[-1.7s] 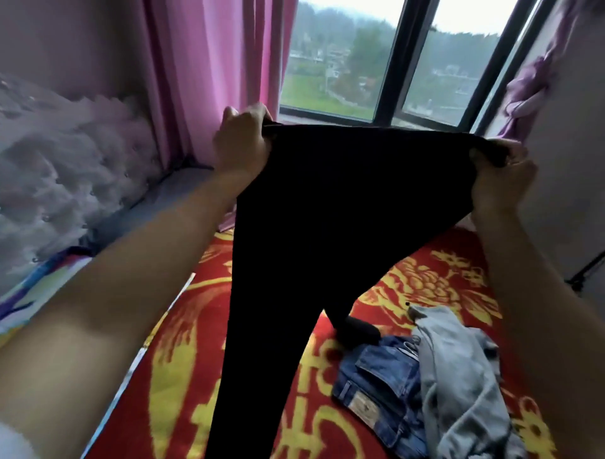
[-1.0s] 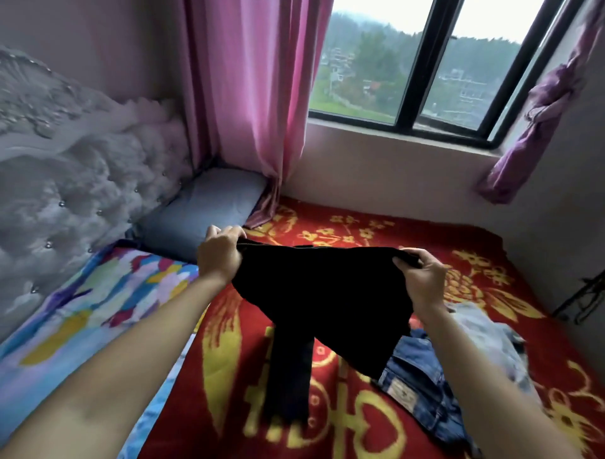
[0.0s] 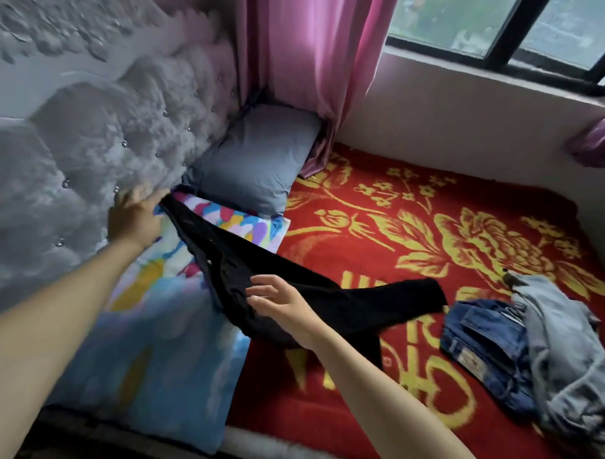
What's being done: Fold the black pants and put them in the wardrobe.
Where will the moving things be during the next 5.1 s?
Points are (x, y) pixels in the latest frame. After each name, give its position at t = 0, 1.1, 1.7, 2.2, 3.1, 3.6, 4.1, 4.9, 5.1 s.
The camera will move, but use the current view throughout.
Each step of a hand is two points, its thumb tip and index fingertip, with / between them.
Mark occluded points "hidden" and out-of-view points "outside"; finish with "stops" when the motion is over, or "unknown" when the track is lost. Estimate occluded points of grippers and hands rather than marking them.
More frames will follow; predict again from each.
black pants: (284, 293) (273, 298) (275, 303) (257, 312) (270, 306) (265, 311) (261, 315) (267, 316) (272, 315)
left hand: (152, 213)/(160, 191) (330, 346)/(328, 322) (294, 361)/(301, 346) (270, 412)/(289, 390) (305, 351)/(305, 332) (302, 333)/(303, 310) (302, 365)/(299, 340) (301, 369)/(304, 343) (284, 324)/(283, 305)
right hand: (248, 301)/(247, 286) (393, 338)/(400, 342) (394, 318)/(397, 323) (399, 426)/(401, 440) (403, 323)/(404, 326) (405, 342)/(409, 338) (414, 371)/(431, 362) (405, 363)/(410, 349) (379, 327)/(382, 316)

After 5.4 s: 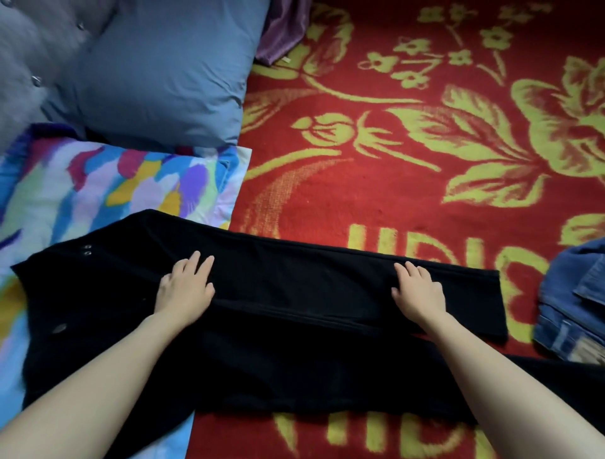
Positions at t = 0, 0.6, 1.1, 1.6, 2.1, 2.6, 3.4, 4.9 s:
black pants: (241, 312) (238, 312) (211, 304) (258, 363) (254, 361) (263, 362) (258, 358) (230, 358)
left hand: (211, 278)/(209, 249) (171, 237)/(156, 209) (169, 239)/(137, 251) outside/(154, 428) (202, 436)/(217, 426) (231, 430)/(232, 426) (101, 391)/(59, 377) (46, 438)/(51, 438)
right hand: (395, 283)/(398, 258) (373, 276)/(376, 243) (415, 259)/(431, 252) (526, 450)/(504, 420) (559, 458)/(534, 401) outside (359, 376)/(355, 335) (274, 404)/(256, 360)

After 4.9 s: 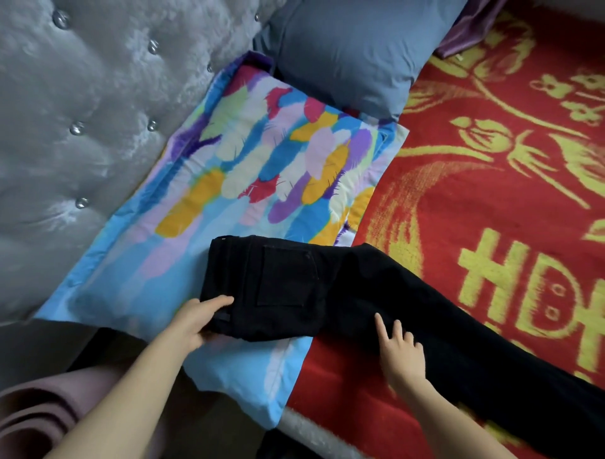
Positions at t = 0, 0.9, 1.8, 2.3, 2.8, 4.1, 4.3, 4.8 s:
black pants: (378, 298) (356, 302) (428, 339) (441, 339) (473, 346) (404, 318) (371, 302) (300, 276)
left hand: (233, 300)/(228, 302) (340, 344)/(340, 317) (465, 402)/(471, 367) (475, 396)/(485, 364) (490, 383)/(486, 368) (465, 413)/(437, 348) (415, 394)/(420, 382) (334, 348)/(329, 320)
right hand: (390, 351)/(380, 310) (467, 412)/(467, 379) outside outside outside (539, 403)/(562, 407) (505, 376)/(503, 372) (421, 345)/(427, 341)

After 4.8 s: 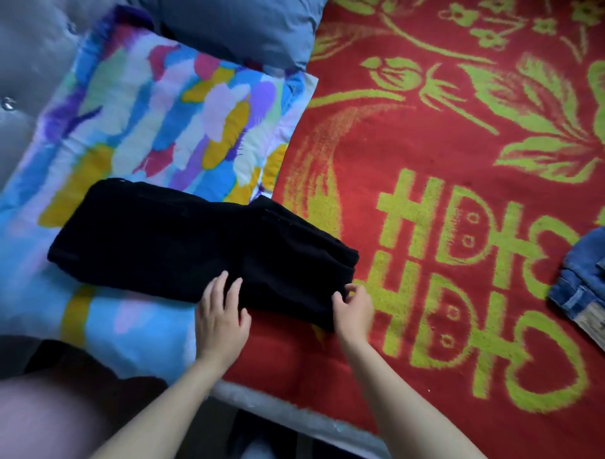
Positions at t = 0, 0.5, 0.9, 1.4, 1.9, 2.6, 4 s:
black pants: (208, 246) (202, 243) (169, 234) (170, 239) (165, 233) (190, 223) outside
left hand: (244, 311)/(241, 285) (272, 315)/(256, 262) (162, 318)/(164, 312) (112, 224)/(85, 204) (100, 276)/(113, 242) (123, 271)/(136, 231) unknown
right hand: (337, 292)/(346, 287) (314, 244)/(319, 239) (106, 242)/(114, 221) (164, 264)/(174, 228) (187, 316)/(160, 250) (230, 278)/(193, 240) unknown

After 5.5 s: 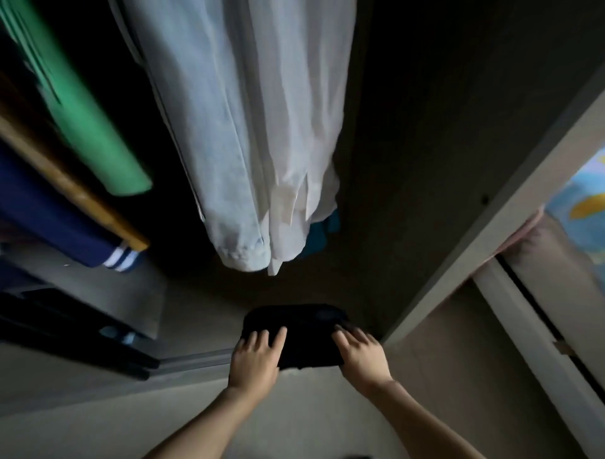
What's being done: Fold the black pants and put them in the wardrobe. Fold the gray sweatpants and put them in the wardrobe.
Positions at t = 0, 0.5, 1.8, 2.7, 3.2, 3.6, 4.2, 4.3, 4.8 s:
black pants: (301, 334) (307, 311) (322, 294) (326, 249) (326, 249) (326, 249) hidden hidden hidden
left hand: (265, 402)/(277, 347) (286, 327)/(296, 312) (299, 313)/(296, 292) (292, 317)/(289, 299) (308, 313)/(304, 294) (344, 337)/(349, 308) unknown
right hand: (341, 362)/(333, 345) (331, 328)/(325, 320) (321, 335)/(325, 322) (315, 304)/(315, 285) (333, 316)/(330, 297) (387, 393)/(384, 368) unknown

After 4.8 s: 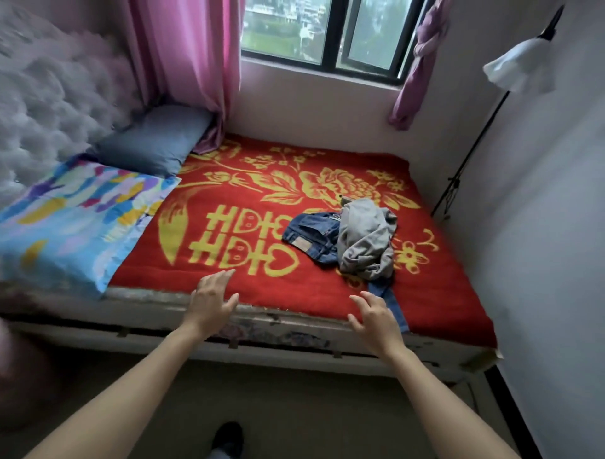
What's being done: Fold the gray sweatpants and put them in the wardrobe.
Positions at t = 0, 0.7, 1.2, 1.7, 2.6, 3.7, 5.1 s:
gray sweatpants: (365, 238) (365, 238) (365, 238) (368, 234) (333, 204) (304, 186) (300, 193)
left hand: (236, 293)/(231, 268) (275, 218)/(272, 206) (302, 201)/(295, 194) (314, 219)/(308, 214) (311, 209)/(307, 203) (287, 130)/(288, 133) (281, 193)/(281, 186)
right hand: (347, 311)/(351, 289) (370, 254)/(375, 246) (381, 225)/(385, 225) (371, 236)/(389, 239) (341, 190)/(343, 190) (322, 161)/(326, 162) (298, 141)/(303, 142)

